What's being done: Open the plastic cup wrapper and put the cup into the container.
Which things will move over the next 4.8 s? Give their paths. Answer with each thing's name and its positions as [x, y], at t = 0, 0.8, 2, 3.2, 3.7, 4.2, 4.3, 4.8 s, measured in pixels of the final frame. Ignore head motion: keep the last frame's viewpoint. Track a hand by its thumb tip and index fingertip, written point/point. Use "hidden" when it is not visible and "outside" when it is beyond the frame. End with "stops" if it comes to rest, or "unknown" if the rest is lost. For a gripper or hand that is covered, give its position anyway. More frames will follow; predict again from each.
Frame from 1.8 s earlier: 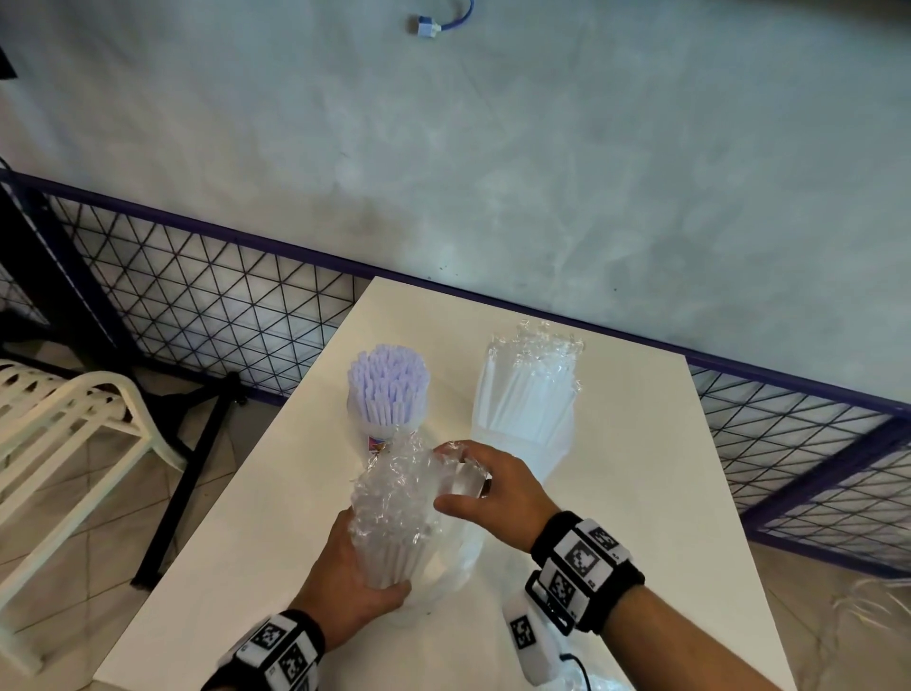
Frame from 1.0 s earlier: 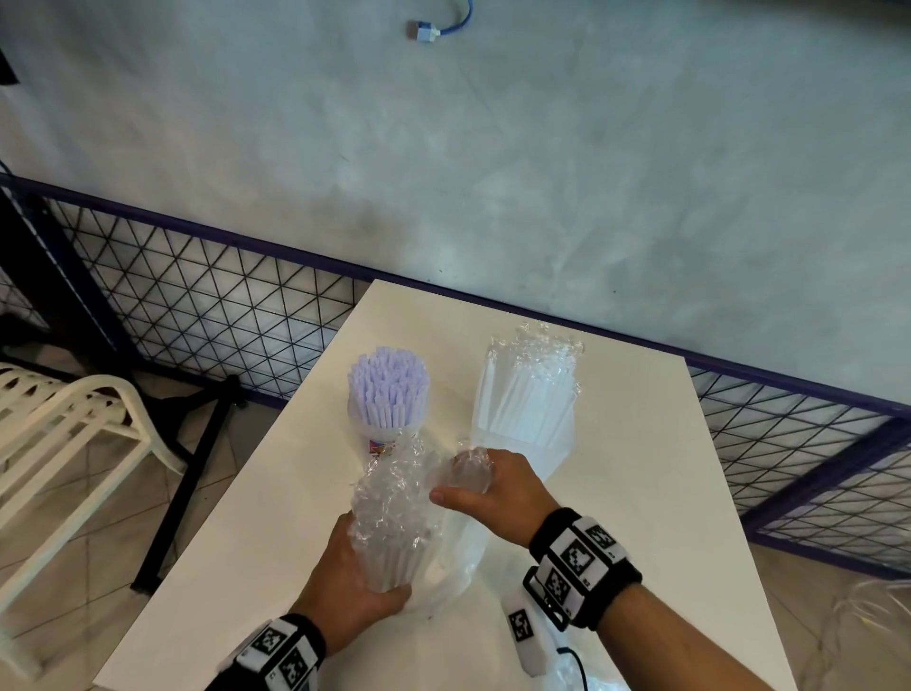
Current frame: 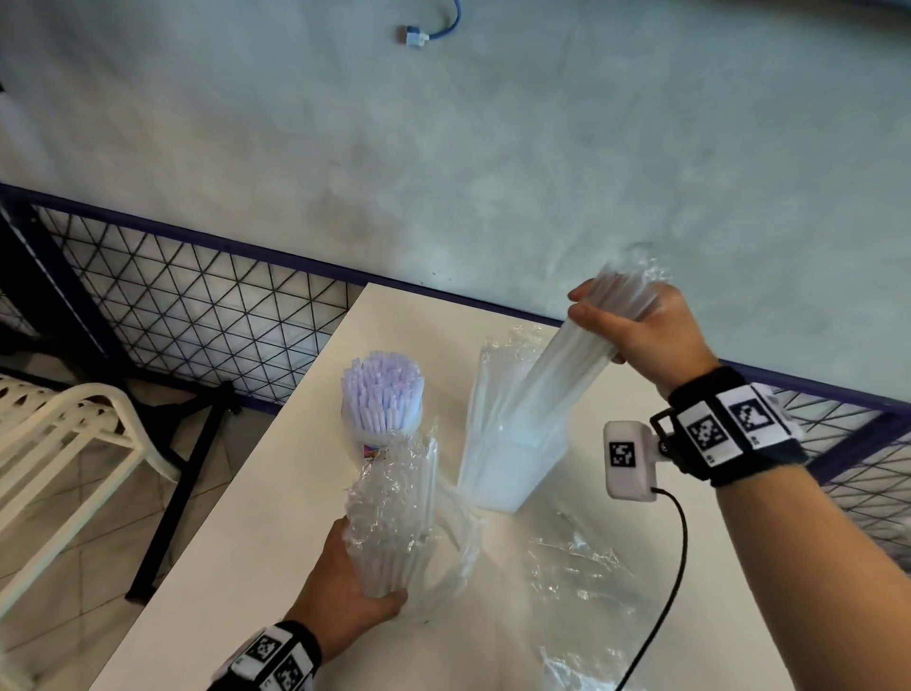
bundle of clear wrapped straws: [391, 521] [390, 520] [394, 517] [392, 522] [389, 534] [375, 534] stops
handful of clear wrapped straws: hidden hidden hidden hidden hidden [435, 551] [437, 550] [458, 503]
left hand: [407, 597]/[380, 524] [406, 600]/[379, 527] [409, 601]/[386, 524] [398, 602]/[378, 552] [369, 607]/[380, 562] [377, 608]/[378, 548] [378, 607]/[375, 556] [377, 600]/[368, 560]
right hand: [574, 307]/[577, 297] [515, 400]/[526, 347] [495, 371]/[511, 316] [449, 519]/[452, 442] [411, 520]/[434, 489] [425, 540]/[426, 523] [422, 537]/[428, 529] [443, 475]/[447, 474]

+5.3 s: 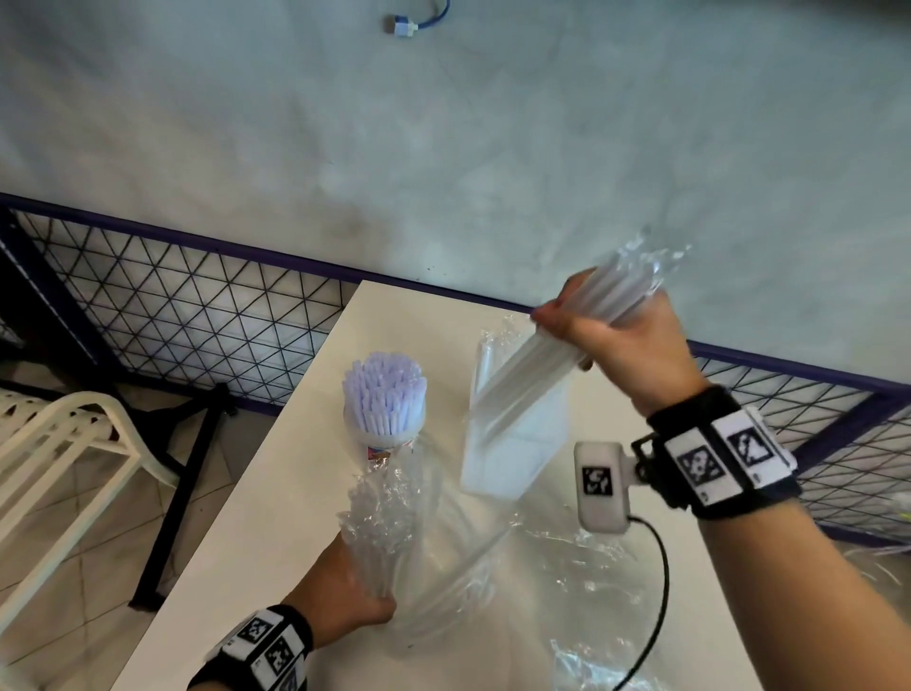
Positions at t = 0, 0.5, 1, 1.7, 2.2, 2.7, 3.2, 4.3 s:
handful of clear wrapped straws: [562, 346] [512, 352] hidden hidden hidden hidden hidden hidden
handful of clear wrapped straws: hidden hidden hidden hidden hidden hidden [436, 580] [479, 518]
left hand: [392, 599]/[370, 570] [395, 604]/[390, 544] [394, 604]/[392, 520] [394, 606]/[391, 525] [393, 609]/[387, 536] [392, 603]/[391, 551] [392, 599]/[388, 551] [396, 595]/[385, 536]
right hand: [539, 314]/[559, 311] [483, 366]/[529, 301] [479, 369]/[482, 272] [486, 379]/[486, 323] [510, 385]/[517, 335] [536, 434]/[491, 396] [458, 607]/[421, 559] [462, 532]/[457, 514]

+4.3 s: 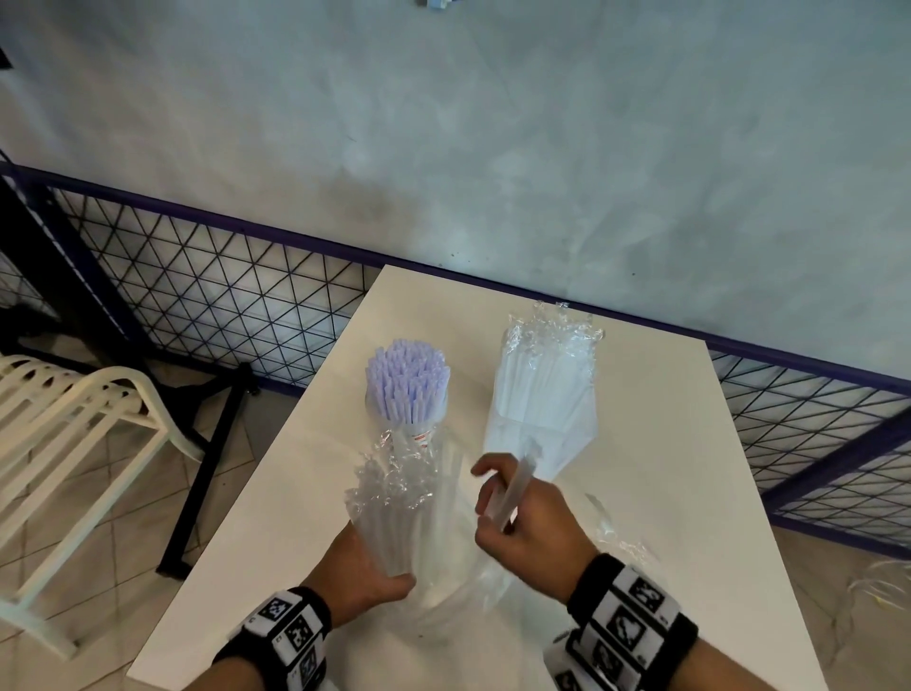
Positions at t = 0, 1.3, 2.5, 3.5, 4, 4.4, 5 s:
bundle of clear wrapped straws: [396, 506] [400, 517] [383, 519] [386, 517] [389, 515] stops
handful of clear wrapped straws: [501, 513] [442, 490] [478, 414] [529, 364] hidden hidden hidden
left hand: [413, 583]/[403, 525] [409, 586]/[406, 518] [396, 574]/[399, 534] [396, 578]/[399, 537] [398, 577]/[402, 540] [399, 573]/[417, 513] unknown
right hand: [483, 526]/[478, 507] [425, 513]/[419, 503] [446, 413]/[449, 393] [506, 393]/[547, 333] [514, 360]/[512, 309] [509, 388]/[525, 344] [499, 399]/[528, 333]

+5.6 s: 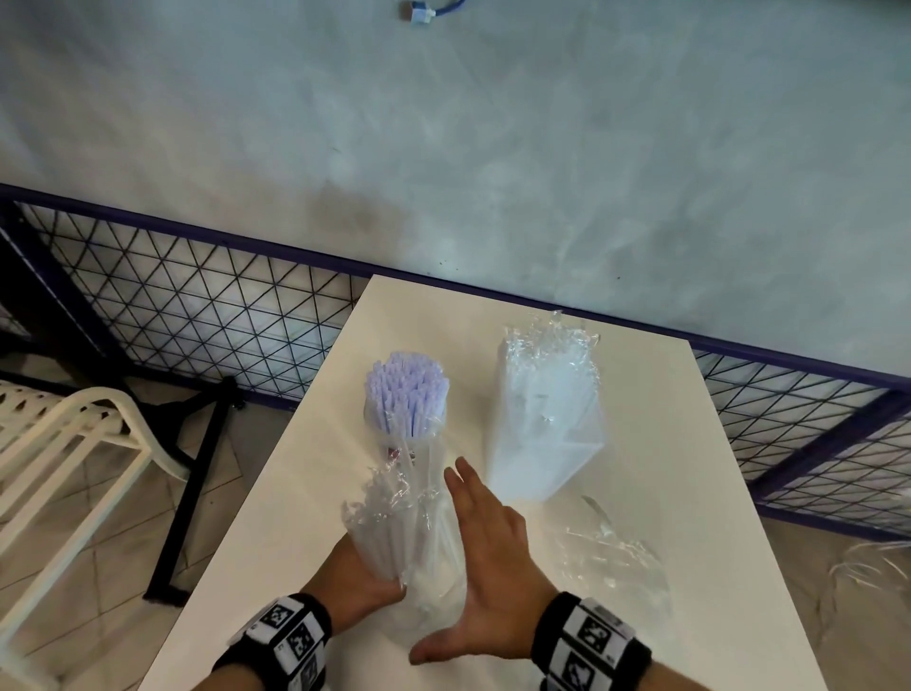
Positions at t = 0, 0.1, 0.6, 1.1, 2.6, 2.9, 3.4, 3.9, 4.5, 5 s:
bundle of clear wrapped straws: [401, 524] [406, 528] [403, 529] [398, 517] [396, 499] [400, 500] stops
handful of clear wrapped straws: hidden hidden hidden hidden [454, 504] [457, 506] [561, 375] [589, 334] [570, 384] hidden
left hand: [415, 583]/[413, 541] [417, 594]/[414, 542] [400, 596]/[401, 561] [438, 582]/[416, 508] [422, 546]/[411, 521] [425, 547]/[414, 516] [436, 548]/[421, 515] [434, 548]/[416, 522] stops
right hand: [412, 653]/[456, 468] [398, 616]/[459, 454] [421, 524]/[430, 468] [415, 527]/[426, 497] [429, 496]/[431, 473] [432, 497]/[445, 474] [546, 335]/[550, 309] [568, 312]/[570, 289] [539, 410]/[574, 322] [506, 383]/[504, 347]

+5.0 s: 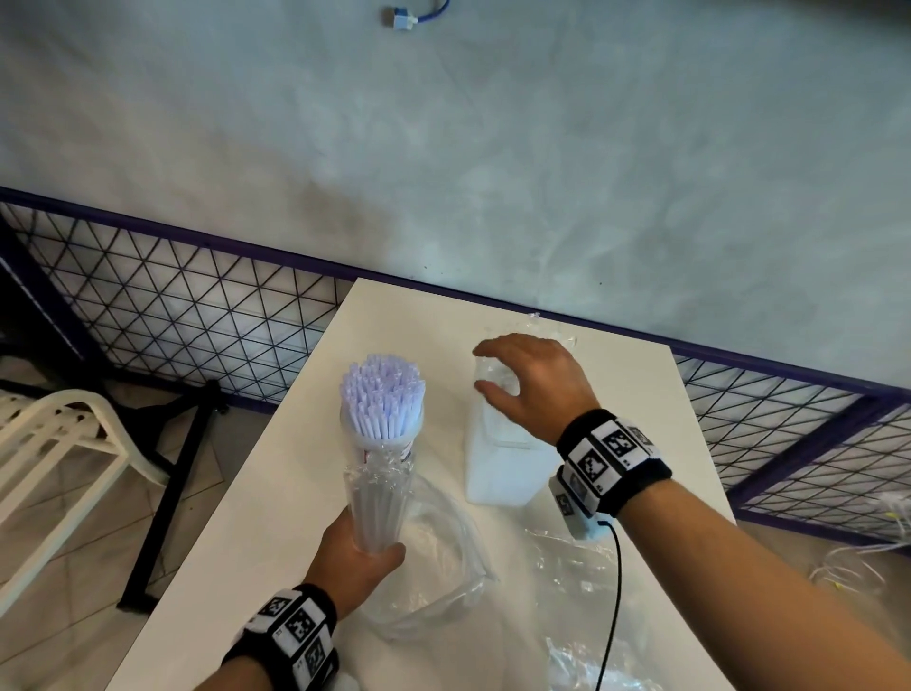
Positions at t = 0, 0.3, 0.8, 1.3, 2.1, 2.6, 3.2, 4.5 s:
handful of clear wrapped straws: hidden hidden hidden hidden [453, 521] [564, 356] [562, 331] [541, 380]
left hand: [401, 550]/[387, 527] [401, 550]/[386, 528] [400, 549]/[385, 527] [423, 558]/[397, 514] [408, 559]/[406, 537] [401, 555]/[401, 540] [400, 555]/[400, 538] [406, 548]/[406, 534]
right hand: [479, 384]/[478, 349] [534, 376]/[527, 355] [520, 411]/[522, 373] [394, 546]/[401, 455] [423, 534]/[427, 520] [537, 339]/[540, 323] [531, 322]/[545, 308] [511, 415]/[518, 394]

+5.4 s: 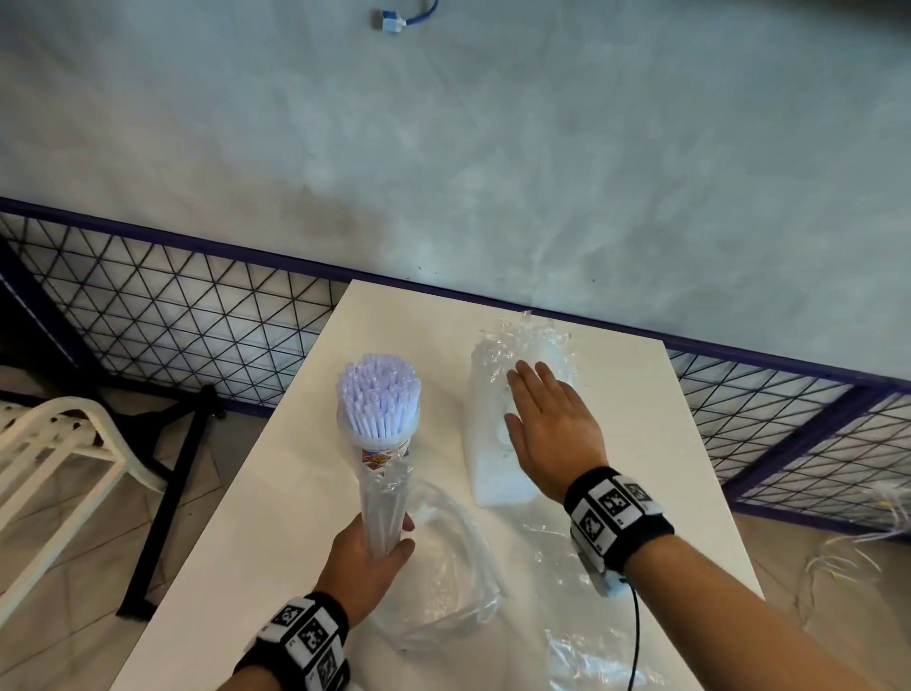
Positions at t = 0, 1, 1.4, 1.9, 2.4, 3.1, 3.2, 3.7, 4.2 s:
bundle of clear wrapped straws: [383, 509] [412, 518] [398, 522] [398, 512] [421, 528] [412, 529] stops
handful of clear wrapped straws: hidden hidden [450, 503] [483, 490] [595, 363] [535, 403] [527, 396] hidden hidden
left hand: [407, 547]/[408, 532] [446, 565]/[446, 526] [429, 556]/[428, 526] [433, 541]/[422, 531] [448, 546]/[450, 543] [444, 550]/[437, 546] [445, 548]/[437, 547] [442, 548]/[434, 549] [443, 546]/[428, 549]
right hand: [510, 417]/[514, 384] [421, 549]/[411, 508] [431, 530]/[445, 511] [475, 474]/[479, 465] [583, 347]/[584, 342] [518, 429]/[519, 385] [529, 421]/[522, 350] [502, 393]/[508, 355] [504, 392]/[532, 343]

